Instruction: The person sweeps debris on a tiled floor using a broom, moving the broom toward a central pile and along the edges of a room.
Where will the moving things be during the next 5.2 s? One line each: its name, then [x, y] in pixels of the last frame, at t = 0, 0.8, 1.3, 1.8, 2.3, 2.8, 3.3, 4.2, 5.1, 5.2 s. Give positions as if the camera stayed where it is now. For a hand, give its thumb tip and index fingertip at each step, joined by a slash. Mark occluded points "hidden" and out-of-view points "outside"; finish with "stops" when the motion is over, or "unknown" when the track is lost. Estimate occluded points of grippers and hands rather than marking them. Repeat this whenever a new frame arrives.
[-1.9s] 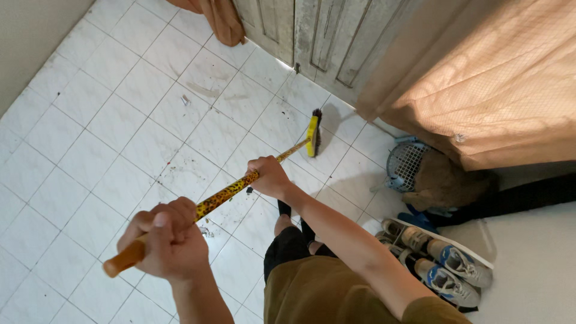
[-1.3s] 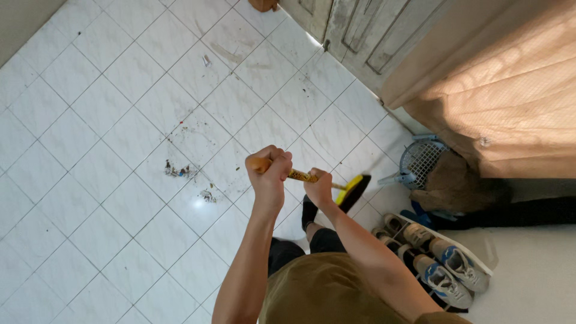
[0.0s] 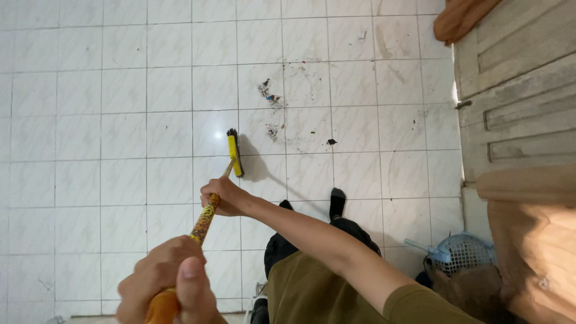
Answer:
yellow broom with leopard-print handle: [209, 212] [251, 174] [219, 182] [236, 184] [234, 185] [220, 206] [279, 179] [252, 185] [242, 181] [243, 181]
left hand: [189, 257]/[193, 287] [183, 200]/[195, 220] [118, 244]/[134, 282] [206, 190]/[210, 215] [147, 248]/[154, 273] [200, 231]/[197, 252] [234, 205]/[237, 222] [211, 207]/[220, 237] [241, 237]/[245, 252] [266, 223]/[269, 247]
right hand: [204, 205]/[217, 201] [261, 176]/[268, 172] [221, 181]/[234, 182] [238, 184]/[248, 181] [238, 181]/[251, 181] [217, 201]/[228, 197] [289, 177]/[294, 173] [250, 181]/[260, 178] [230, 172]/[244, 171] [226, 177]/[242, 176]

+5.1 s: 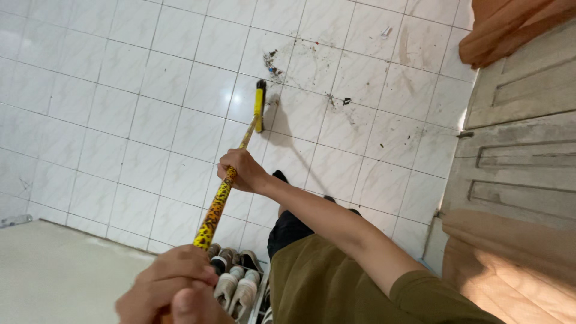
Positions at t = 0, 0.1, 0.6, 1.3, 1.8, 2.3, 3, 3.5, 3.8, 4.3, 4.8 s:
yellow broom with leopard-print handle: [223, 191] [225, 189] [240, 178] [174, 173] [218, 156] [243, 152] [186, 151] [186, 143] [146, 152] [176, 153] [199, 157]
left hand: [185, 276]/[193, 284] [220, 259]/[222, 279] [167, 198]/[174, 226] [107, 244]/[127, 269] [119, 166]/[137, 199] [139, 172]/[155, 202] [159, 164]/[161, 192] [69, 153]/[75, 185] outside/[13, 244] [95, 145]/[103, 181] [58, 170]/[66, 205]
right hand: [221, 171]/[235, 173] [217, 174]/[232, 177] [255, 173]/[258, 173] [187, 157]/[195, 160] [237, 153]/[239, 155] [261, 152]/[264, 150] [188, 142]/[202, 145] [211, 138]/[218, 141] [167, 142]/[181, 149] [195, 151]/[206, 154] [224, 158]/[225, 156]

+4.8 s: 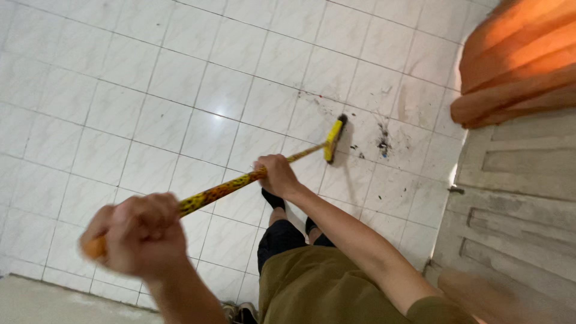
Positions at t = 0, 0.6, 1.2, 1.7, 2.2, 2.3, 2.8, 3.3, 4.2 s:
yellow broom with leopard-print handle: [245, 180] [269, 205] [310, 196] [281, 187] [292, 183] [290, 178] [284, 185] [319, 187] [306, 173]
left hand: [125, 207]/[131, 243] [258, 262]/[266, 292] [231, 240]/[236, 295] [258, 228]/[249, 250] [190, 187]/[184, 224] [193, 210]/[182, 251] [285, 246]/[265, 259] [284, 179]/[262, 215] [283, 172]/[261, 201]
right hand: [258, 174]/[260, 173] [248, 186]/[265, 189] [295, 174]/[305, 184] [275, 164]/[283, 173] [295, 168]/[301, 176] [288, 156]/[294, 166] [265, 155]/[278, 166] [313, 168]/[318, 181] [300, 165]/[303, 171]

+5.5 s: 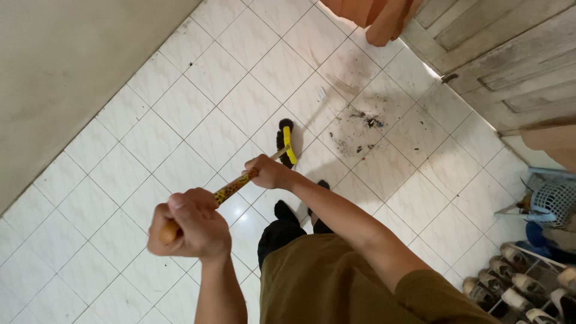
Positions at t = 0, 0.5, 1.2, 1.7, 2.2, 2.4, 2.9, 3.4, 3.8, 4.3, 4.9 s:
yellow broom with leopard-print handle: [239, 182] [216, 191] [250, 169] [249, 169] [271, 158] [260, 156] [283, 154] [292, 148] [294, 150] [314, 149] [362, 137]
left hand: [169, 196]/[194, 228] [193, 263]/[204, 278] [173, 190]/[191, 231] [254, 194]/[241, 220] [203, 176]/[207, 211] [219, 202]/[213, 234] [261, 156]/[259, 189] [234, 182]/[245, 209] [343, 171]/[314, 190] [301, 152]/[292, 182] [368, 11]/[350, 50]
right hand: [247, 174]/[263, 176] [205, 174]/[223, 179] [251, 163]/[265, 167] [231, 159]/[248, 162] [274, 156]/[272, 156] [251, 147]/[263, 150] [276, 146]/[282, 152] [279, 144]/[287, 142] [271, 144]/[287, 146] [306, 148]/[311, 151] [343, 135]/[341, 142]

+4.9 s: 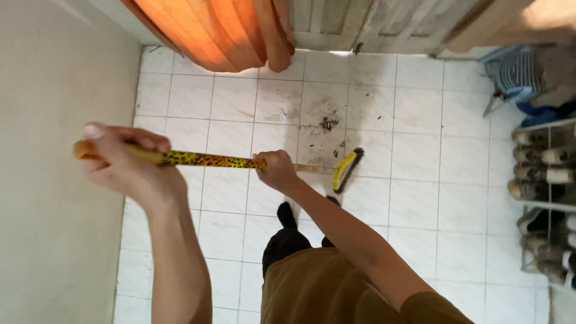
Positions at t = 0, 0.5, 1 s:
yellow broom with leopard-print handle: [241, 163] [310, 174] [290, 150]
left hand: [82, 125]/[119, 145] [294, 116]/[281, 144] [223, 126]/[221, 146]
right hand: [252, 160]/[257, 165] [310, 170]/[310, 175] [291, 129]/[295, 145]

